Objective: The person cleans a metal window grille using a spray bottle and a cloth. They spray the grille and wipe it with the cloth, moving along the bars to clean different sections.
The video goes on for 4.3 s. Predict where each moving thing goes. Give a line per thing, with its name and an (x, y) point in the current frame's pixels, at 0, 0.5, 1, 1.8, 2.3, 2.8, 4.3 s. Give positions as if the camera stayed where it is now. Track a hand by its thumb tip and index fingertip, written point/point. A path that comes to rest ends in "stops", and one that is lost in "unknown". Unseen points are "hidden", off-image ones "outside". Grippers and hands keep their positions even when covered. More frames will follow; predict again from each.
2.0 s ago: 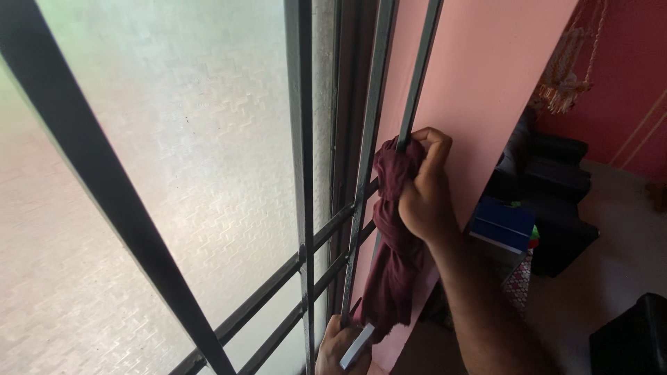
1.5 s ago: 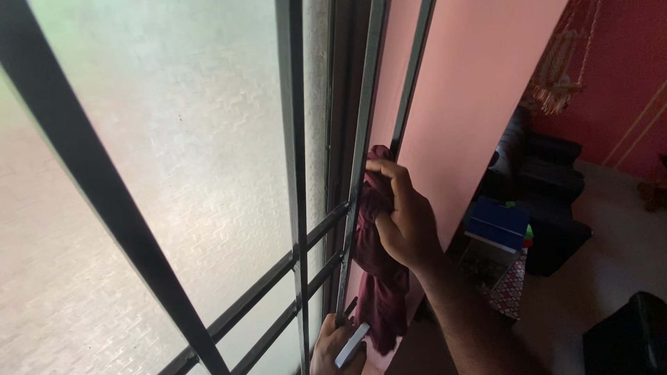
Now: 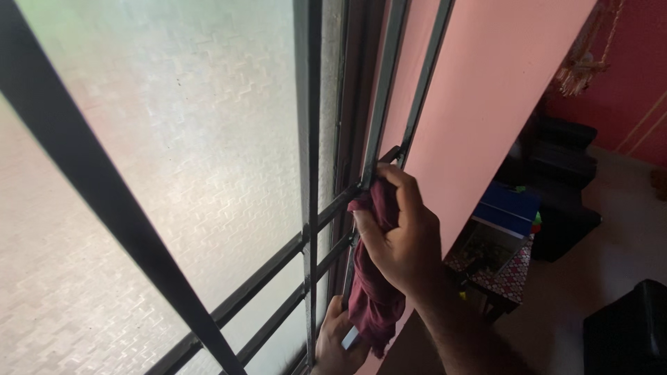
maroon cloth: (373, 271) (367, 266) (382, 215) (365, 213) (366, 218) (366, 224) (371, 189)
blue spray bottle with white trigger head: (350, 340) (346, 341) (344, 326) (330, 314) (329, 311) (344, 307) (334, 306)
left hand: (369, 335)/(371, 310) (369, 330)/(367, 313) (359, 321)/(354, 302) (350, 292)/(342, 275) (348, 291)/(338, 275) (359, 292)/(348, 277) (350, 298)/(343, 275)
right hand: (360, 205)/(375, 172) (351, 208)/(386, 164) (390, 188)/(425, 120) (359, 201)/(379, 155) (342, 205)/(351, 161) (348, 242)/(371, 228) (362, 220)/(359, 178)

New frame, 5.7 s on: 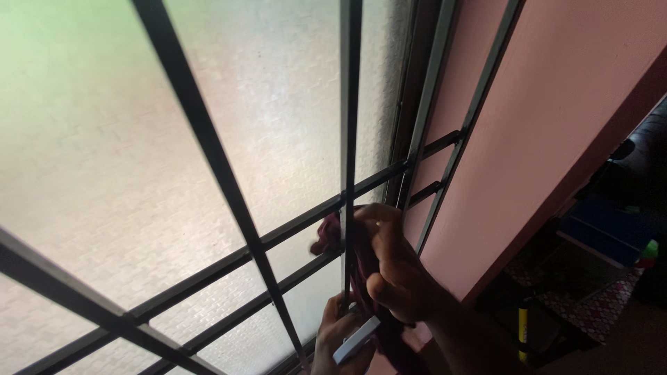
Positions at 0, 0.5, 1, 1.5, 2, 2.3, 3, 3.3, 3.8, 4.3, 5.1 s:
maroon cloth: (360, 266) (382, 258) (368, 278) (370, 261) (371, 277) (349, 277) (373, 285) (371, 287) (380, 294) (373, 318) (317, 335)
blue spray bottle with white trigger head: (356, 342) (355, 341) (361, 341) (364, 340) (359, 344) (358, 346) (365, 351) (363, 353) (362, 352) outside outside
left hand: (372, 342)/(375, 321) (371, 342)/(378, 329) (373, 341)/(378, 331) (378, 341)/(380, 329) (376, 343)/(386, 326) (385, 348)/(388, 328) (381, 357)/(383, 344) (384, 361)/(383, 337) (381, 355)/(386, 332) outside/(377, 359) outside/(343, 364)
right hand: (375, 276)/(364, 212) (359, 269)/(391, 260) (393, 231)/(386, 207) (371, 271)/(388, 249) (418, 232)/(388, 209) (360, 269)/(384, 223) (412, 265)/(401, 235) (374, 265)/(389, 249) (375, 301)/(399, 289) (387, 295)/(404, 282) (318, 299)/(336, 283)

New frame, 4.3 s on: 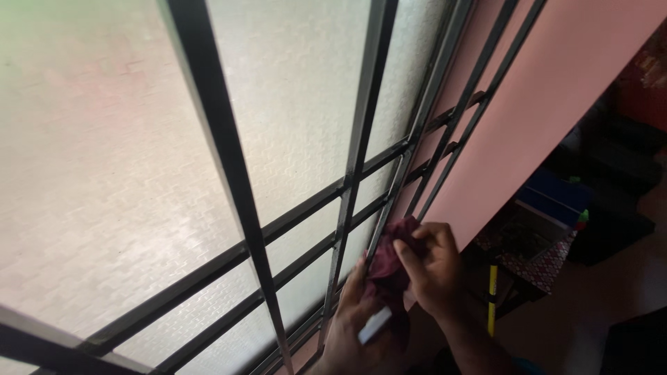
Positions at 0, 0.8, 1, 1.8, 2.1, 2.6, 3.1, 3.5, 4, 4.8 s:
maroon cloth: (388, 266) (351, 278) (359, 269) (363, 274) (365, 292) (368, 280) (366, 259) (362, 289) (358, 308) (376, 286)
blue spray bottle with white trigger head: (373, 327) (333, 339) (339, 333) (342, 332) (345, 333) (341, 337) (335, 344) (332, 349) (329, 350) (288, 357)
left hand: (384, 336)/(385, 305) (351, 334)/(364, 309) (359, 334)/(366, 317) (365, 331)/(371, 310) (369, 329)/(371, 310) (365, 331)/(356, 303) (363, 339)/(365, 323) (358, 350)/(364, 323) (352, 345)/(344, 315) (292, 316)/(254, 305)
right hand: (399, 244)/(414, 231) (348, 248)/(366, 231) (352, 250)/(378, 246) (357, 250)/(389, 253) (363, 268)/(388, 264) (349, 276)/(373, 263) (327, 269)/(334, 260) (360, 274)/(370, 269) (369, 294)/(371, 293) (387, 265)/(391, 260)

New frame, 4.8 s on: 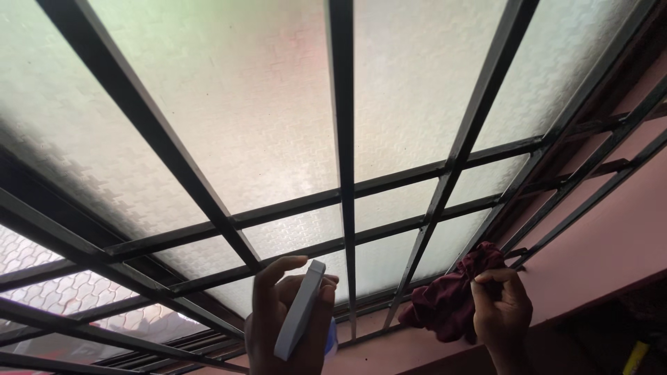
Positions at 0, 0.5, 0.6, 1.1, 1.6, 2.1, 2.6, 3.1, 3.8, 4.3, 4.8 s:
maroon cloth: (450, 295) (451, 301) (448, 301) (441, 315) (446, 278) (422, 263) (452, 249) (377, 314) (388, 283) (369, 282) (316, 284)
blue spray bottle with white trigger head: (306, 318) (310, 332) (311, 326) (360, 329) (274, 349) (245, 345) (247, 342) (247, 341) (256, 335) (235, 335) (206, 341)
left hand: (326, 285)/(298, 257) (324, 289)/(295, 273) (325, 290)/(299, 271) (385, 288)/(355, 266) (277, 309)/(260, 290) (256, 304)/(256, 275) (258, 301)/(256, 274) (259, 304)/(257, 274) (269, 297)/(273, 265) (257, 300)/(267, 270) (243, 311)/(250, 278)
right hand: (475, 280)/(482, 278) (474, 279)/(482, 275) (474, 280)/(482, 277) (465, 303)/(472, 299) (455, 290)/(489, 231) (390, 264)/(408, 244) (369, 251)/(382, 215) (358, 306)/(382, 273) (359, 280)/(390, 231) (364, 279)/(373, 253) (324, 258)/(346, 263)

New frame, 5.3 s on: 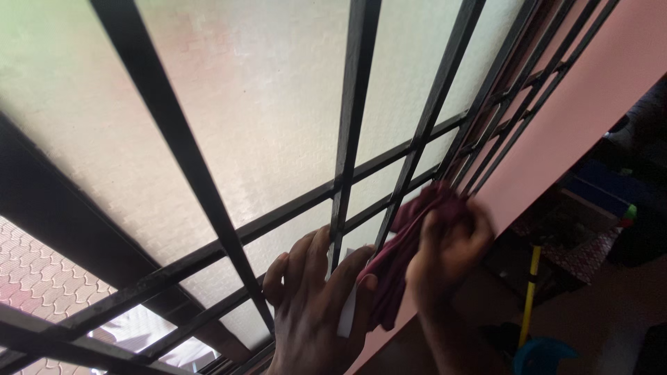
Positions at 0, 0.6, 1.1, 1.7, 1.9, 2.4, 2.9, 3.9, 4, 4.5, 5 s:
maroon cloth: (404, 248) (384, 225) (388, 233) (384, 243) (378, 239) (397, 219) (384, 220) (438, 214) (421, 227) (442, 218) (405, 257)
blue spray bottle with white trigger head: (346, 310) (340, 314) (339, 314) (336, 320) (338, 316) (340, 320) (337, 314) (331, 319) (331, 319) (330, 321) (329, 316)
left hand: (367, 279)/(363, 249) (361, 286)/(358, 251) (362, 293)/(359, 257) (358, 296)/(354, 259) (358, 299)/(357, 261) (359, 294)/(357, 261) (355, 295)/(355, 255) (349, 296)/(346, 257) stops
right hand: (433, 216)/(473, 199) (422, 211)/(408, 164) (438, 239)/(426, 198) (400, 176)/(418, 172) (377, 209)/(384, 210) (481, 97)/(420, 68) (423, 146)/(420, 109) (499, 171)/(539, 145) (463, 151)/(490, 118) (487, 172)/(526, 166) (427, 211)/(429, 198)

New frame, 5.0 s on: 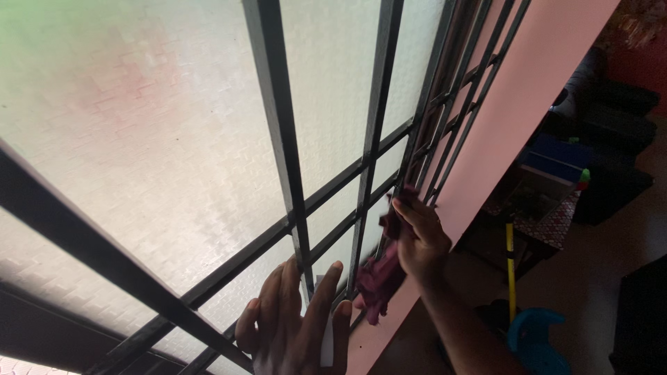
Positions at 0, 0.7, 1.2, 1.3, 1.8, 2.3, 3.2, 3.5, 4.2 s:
maroon cloth: (386, 260) (300, 282) (328, 291) (317, 294) (305, 288) (322, 321) (316, 304) (252, 276) (340, 304)
blue spray bottle with white trigger head: (326, 333) (290, 362) outside outside outside outside outside outside outside
left hand: (340, 306)/(329, 271) (309, 359)/(302, 331) outside/(252, 353) outside/(246, 345) (256, 367)/(234, 330) (258, 360)/(236, 326) outside/(203, 336) (241, 369)/(202, 335) (283, 345)/(252, 314)
right hand: (396, 214)/(396, 201) (288, 276)/(313, 210) (343, 252)/(362, 226) (335, 243)/(335, 209) (308, 268)/(327, 236) (344, 287)/(356, 279) (319, 279)/(336, 273) (247, 313)/(224, 302) (325, 280)/(332, 259)

